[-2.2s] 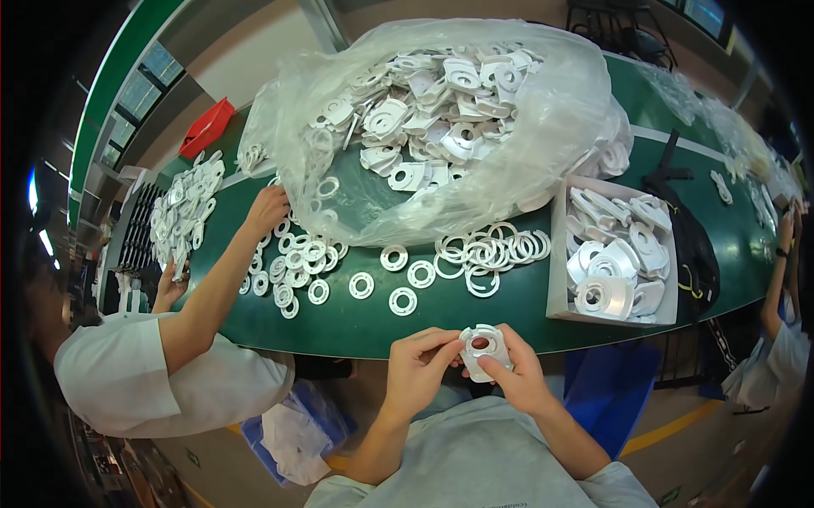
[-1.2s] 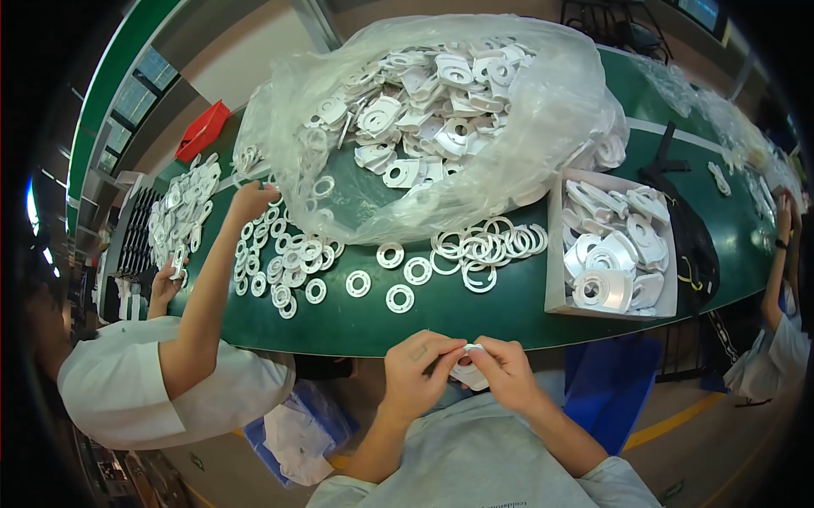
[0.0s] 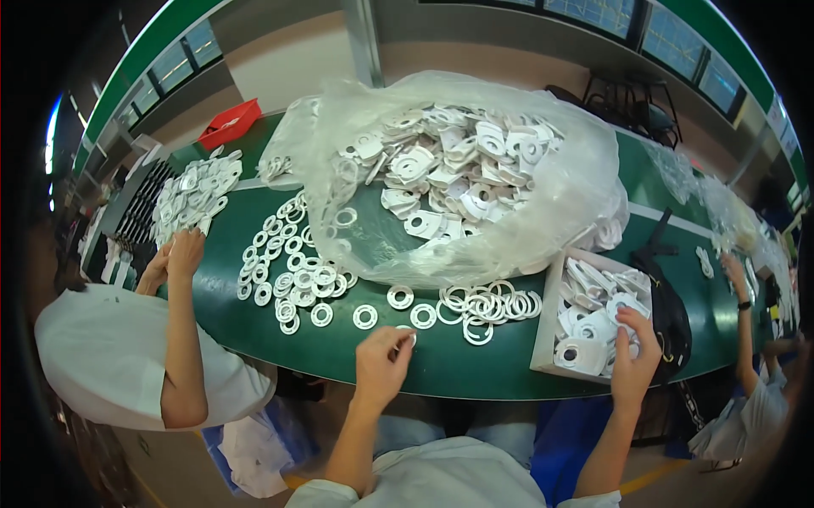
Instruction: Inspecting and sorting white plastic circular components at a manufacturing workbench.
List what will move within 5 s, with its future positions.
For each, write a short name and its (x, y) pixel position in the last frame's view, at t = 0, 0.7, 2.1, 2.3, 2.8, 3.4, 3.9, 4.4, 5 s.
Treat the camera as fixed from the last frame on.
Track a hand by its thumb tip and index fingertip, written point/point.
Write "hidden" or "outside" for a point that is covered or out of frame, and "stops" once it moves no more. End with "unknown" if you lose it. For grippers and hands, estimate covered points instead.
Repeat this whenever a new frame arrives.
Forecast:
white plastic plate with hole: hidden (430, 242) (467, 379) (470, 381) (488, 380) (479, 375) (470, 381) (467, 393) (471, 383)
flat white plastic ring: (424, 316) (424, 316) (455, 366) (464, 370) (483, 371) (473, 365) hidden hidden hidden
thin white C-shaped clip: hidden hidden hidden hidden (443, 317) (413, 334) (456, 368) (456, 382) (467, 373)
left hand: (410, 336)/(412, 330) (418, 250)/(422, 240) (447, 386)/(456, 375) (451, 390)/(462, 380) (442, 328)/(439, 320) (422, 324)/(429, 318) (464, 357)/(465, 350) (473, 377)/(480, 366) (448, 374)/(453, 360)
right hand: (622, 331)/(621, 320) (532, 378)/(535, 362) (467, 386)/(469, 364) (470, 382)/(473, 365) (491, 378)/(491, 365) (489, 376)/(482, 362) (475, 394)/(471, 361) (462, 393)/(464, 369) (471, 389)/(473, 366)

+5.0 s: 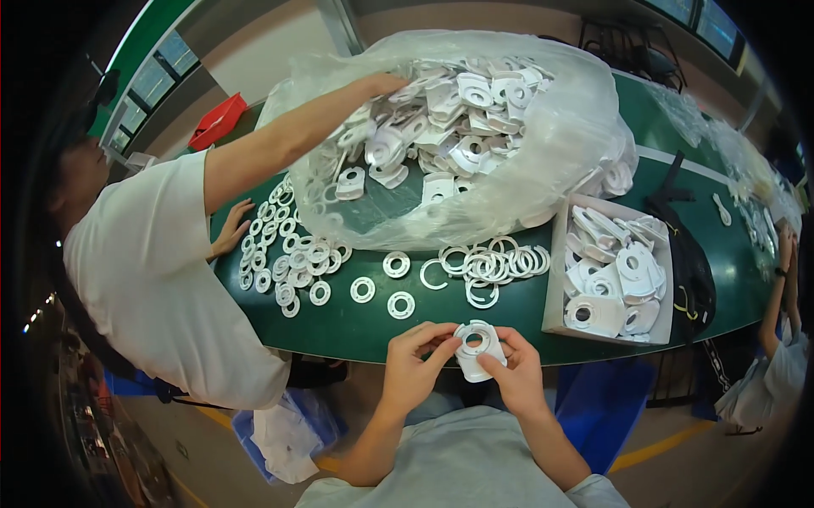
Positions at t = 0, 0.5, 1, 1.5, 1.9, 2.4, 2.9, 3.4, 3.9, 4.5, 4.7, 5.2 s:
white plastic plate with hole: (478, 351) (488, 355) (475, 375) (495, 380) (602, 270) stops
white plastic plate with hole: hidden hidden hidden hidden hidden hidden (467, 169) (443, 307) (476, 338) (465, 339) (463, 339) (469, 343)
flat white plastic ring: hidden hidden hidden hidden hidden hidden (398, 282) (438, 287) (483, 323) (468, 325) (466, 327) hidden
thin white C-shaped clip: (435, 274) (435, 274) (435, 274) (435, 274) (435, 274) (435, 274) (435, 274) (435, 274) (435, 274) (466, 324) (464, 325) (470, 327)
left hand: (454, 342)/(459, 326) (462, 348)/(466, 338) (468, 352)/(473, 341) (456, 362)/(467, 340) (452, 334)/(457, 324) (398, 282)/(392, 268) (390, 294)/(384, 281) (439, 318)/(435, 295) (437, 311)/(435, 296) (440, 317)/(443, 316) (443, 318)/(447, 318) (448, 325)/(448, 313)
right hand: (482, 356)/(483, 331) (484, 352)/(477, 339) (478, 352)/(468, 358) (500, 363)/(494, 360) (600, 284)/(602, 262) (467, 252)/(472, 235) (455, 188)/(473, 158) (465, 278)/(446, 268) (483, 323)/(480, 307) (478, 352)/(468, 314) (477, 355)/(467, 311) (469, 348)/(468, 308)

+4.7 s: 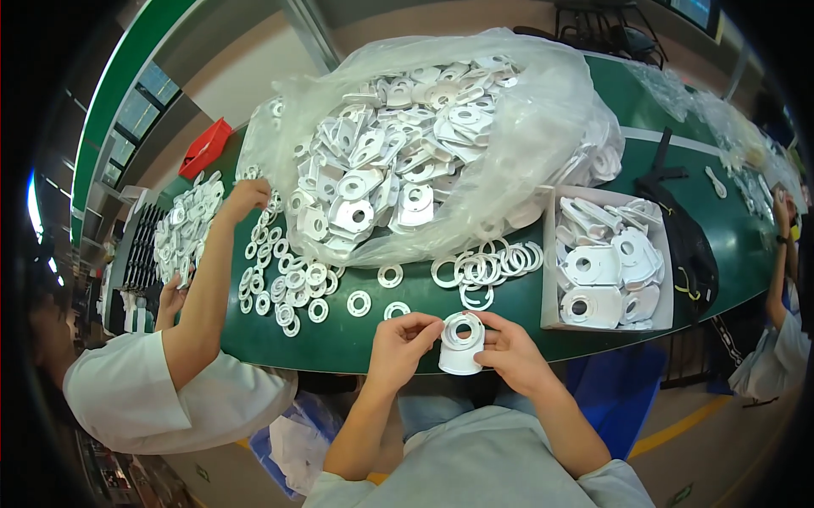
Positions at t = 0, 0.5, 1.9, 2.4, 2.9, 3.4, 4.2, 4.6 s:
white plastic plate with hole: (462, 344) (468, 347) (462, 349) (465, 354) (464, 349) (467, 353) (464, 361) (480, 386)
thin white C-shaped clip: (460, 330) (467, 332) (461, 334) (464, 338) (461, 339) (460, 344) (460, 350) (472, 384)
left hand: (440, 325)/(444, 324) (445, 332)/(444, 319) (446, 339)/(448, 321) (446, 345)/(448, 325) (442, 343)/(441, 328) (441, 346)/(440, 334) (450, 342)/(450, 336) (453, 389)/(447, 372)
right hand: (477, 359)/(464, 316) (468, 353)/(464, 312) (463, 357)/(458, 320) (465, 361)/(458, 321) (466, 356)/(460, 330) (465, 344)/(453, 342) (465, 344)/(458, 354) (472, 392)/(466, 371)

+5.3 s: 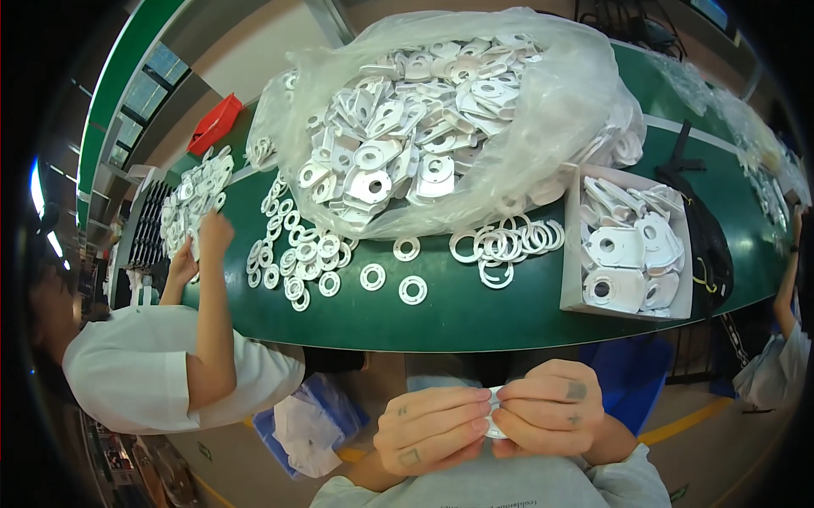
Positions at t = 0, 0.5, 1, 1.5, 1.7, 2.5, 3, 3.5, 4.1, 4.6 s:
white plastic plate with hole: (496, 413) (498, 369) (501, 353) (500, 368) (505, 362) (525, 367) (508, 356) (498, 398) (512, 381) (652, 239)
left hand: (481, 422)/(478, 416) (478, 368)/(470, 339) (487, 370)/(484, 342) (488, 377)/(487, 350) (483, 368)/(488, 342) (493, 365)/(500, 346) (481, 357)/(492, 333) (497, 405)/(487, 366) (489, 380)/(491, 356) (452, 323)/(457, 300)
right hand: (485, 433)/(500, 412) (516, 359)/(497, 346) (504, 366)/(499, 331) (502, 380)/(503, 344) (509, 368)/(502, 341) (525, 360)/(518, 353) (502, 366)/(501, 328) (509, 391)/(503, 376) (529, 394)/(527, 369) (649, 262)/(658, 224)

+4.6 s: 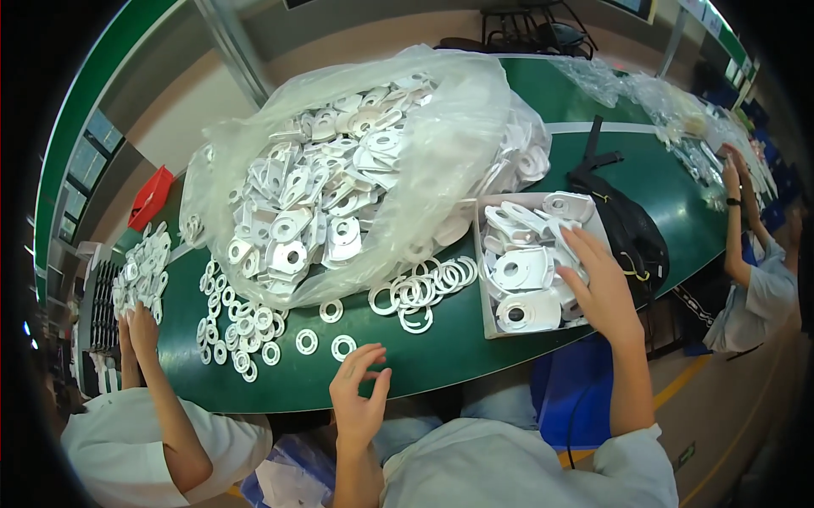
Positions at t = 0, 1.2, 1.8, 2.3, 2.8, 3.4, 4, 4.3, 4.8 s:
white plastic plate with hole: (343, 237) (349, 229) (373, 259) (373, 327) (405, 343) (450, 357) (447, 357) (432, 349) (418, 356)
flat white plastic ring: (331, 310) (327, 311) (326, 322) (358, 325) (396, 337) (446, 345) (441, 346) (425, 338) (410, 346)
thin white C-shaped clip: hidden hidden hidden hidden hidden hidden hidden (364, 318) (417, 342)
left hand: (385, 371)/(385, 348) (359, 312)/(351, 300) (338, 334)/(332, 323) (371, 339)/(356, 314) (415, 368)/(399, 337) (360, 311)/(351, 303) (346, 307)/(347, 302) (359, 319)/(364, 310) (396, 350)/(393, 338)
right hand: (570, 271)/(572, 232) (355, 237)/(367, 208) (383, 253)/(381, 247) (383, 324)/(379, 307) (404, 360)/(399, 331) (456, 347)/(438, 341) (451, 343)/(436, 343) (445, 326)/(420, 332) (424, 356)/(408, 338)

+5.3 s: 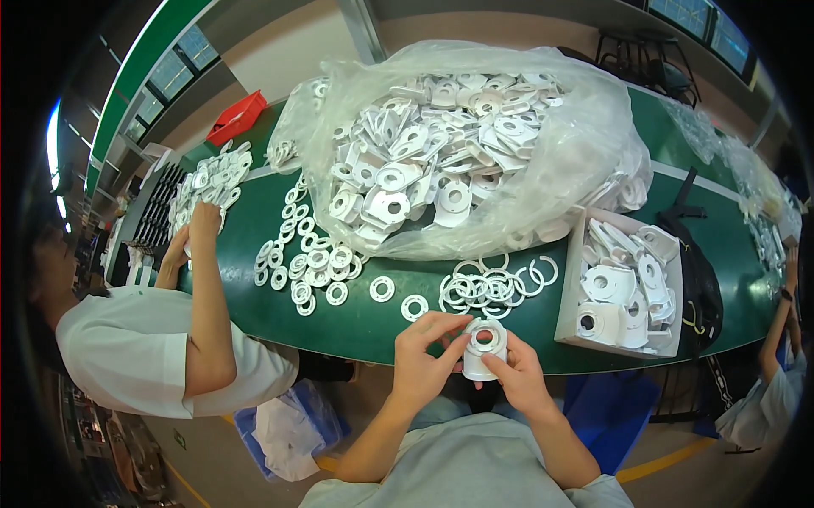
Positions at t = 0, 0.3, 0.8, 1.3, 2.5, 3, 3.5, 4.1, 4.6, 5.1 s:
white plastic plate with hole: (483, 349) (483, 355) (489, 370) (479, 366) (480, 367) (476, 359) (597, 322) hidden hidden hidden
white plastic plate with hole: hidden hidden hidden hidden hidden hidden hidden (487, 192) (477, 185) (516, 188)
flat white plastic ring: (485, 337) (483, 343) (489, 365) (480, 351) (481, 353) (475, 348) hidden hidden hidden hidden
thin white C-shaped clip: (485, 334) (483, 341) (489, 362) (480, 349) (481, 351) (475, 347) hidden hidden hidden hidden
left hand: (467, 338)/(469, 318) (464, 349)/(467, 332) (463, 378)/(471, 368) (463, 358)/(464, 336) (464, 356)/(472, 336) (460, 360)/(464, 331) (455, 355)/(462, 332) (423, 309)/(414, 289) (425, 326)/(414, 299) (431, 320)/(416, 288)
right hand: (484, 356)/(474, 331) (481, 363)/(475, 337) (479, 384)/(476, 355) (478, 371)/(469, 345) (487, 353)/(471, 364) (490, 357)/(468, 344) (603, 329)/(599, 310) (600, 315)/(597, 298) (441, 214)/(473, 179) (515, 207)/(520, 167)

